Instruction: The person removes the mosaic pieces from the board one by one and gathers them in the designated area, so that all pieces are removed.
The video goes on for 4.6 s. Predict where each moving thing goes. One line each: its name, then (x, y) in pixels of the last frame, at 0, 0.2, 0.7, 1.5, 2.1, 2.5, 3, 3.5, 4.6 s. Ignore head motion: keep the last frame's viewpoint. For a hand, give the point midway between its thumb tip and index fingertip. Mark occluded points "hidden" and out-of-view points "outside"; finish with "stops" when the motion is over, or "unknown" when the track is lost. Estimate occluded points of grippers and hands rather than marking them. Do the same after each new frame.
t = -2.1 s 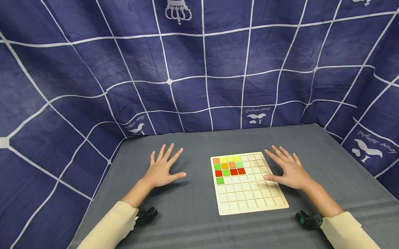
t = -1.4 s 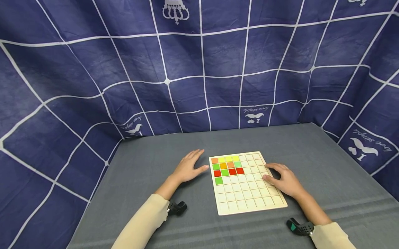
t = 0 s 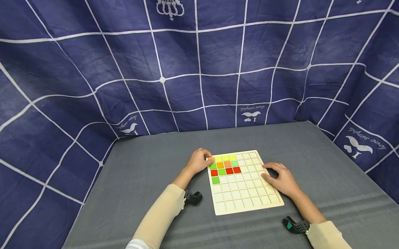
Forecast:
orange square mosaic tile: (212, 159) (212, 159) (212, 159) (209, 159) (205, 159) (202, 161) stops
left hand: (211, 160) (211, 160) (210, 159) (207, 158) (202, 158) (199, 159) (197, 160) (197, 160) (202, 157)

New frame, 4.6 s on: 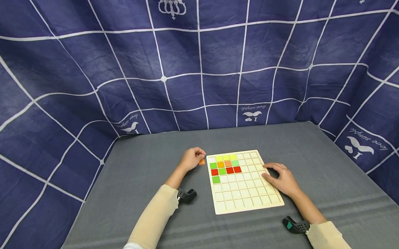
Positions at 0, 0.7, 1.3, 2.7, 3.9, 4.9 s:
yellow square mosaic tile: (219, 158) (219, 158) (219, 158) (218, 158) (207, 160) (195, 162)
left hand: (202, 156) (210, 156) (216, 157) (216, 156) (204, 157) (192, 160)

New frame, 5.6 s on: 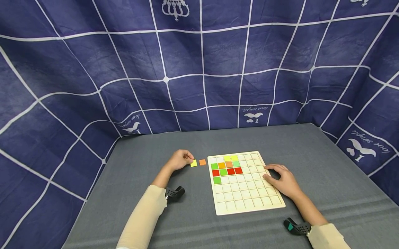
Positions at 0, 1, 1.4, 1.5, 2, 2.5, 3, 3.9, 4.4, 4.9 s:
left hand: (190, 162) (190, 162) (193, 160) (194, 160) (200, 159) (209, 157) (216, 158) (225, 158) stops

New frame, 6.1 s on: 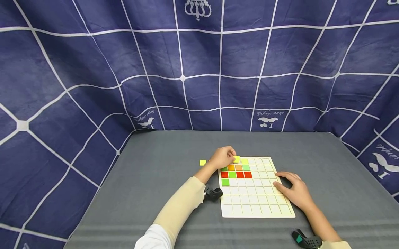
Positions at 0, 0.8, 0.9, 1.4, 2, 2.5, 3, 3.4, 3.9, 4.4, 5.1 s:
yellow square mosaic tile: (237, 160) (222, 158) (220, 158) (212, 155) (198, 158) (194, 161) stops
left hand: (233, 159) (219, 158) (218, 158) (208, 155) (194, 157) (189, 160) (189, 162) (190, 162) (191, 163) (190, 163) (197, 156)

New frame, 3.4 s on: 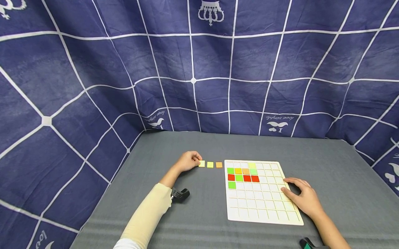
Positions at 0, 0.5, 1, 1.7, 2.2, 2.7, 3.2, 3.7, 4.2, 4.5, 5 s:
left hand: (198, 164) (199, 164) (198, 164) (205, 158) (219, 158) (232, 161) (240, 164) (248, 165) (251, 166) stops

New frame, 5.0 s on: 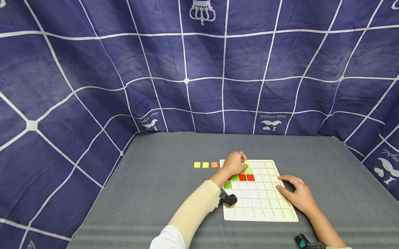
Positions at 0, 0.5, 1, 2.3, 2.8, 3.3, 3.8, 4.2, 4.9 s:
yellow square mosaic tile: (248, 164) (248, 164) (248, 164) (233, 162) (223, 161) (206, 160) (195, 161) (188, 163) (189, 165)
left hand: (246, 165) (247, 164) (247, 164) (231, 161) (219, 161) (203, 160) (190, 162) (184, 163) (184, 165)

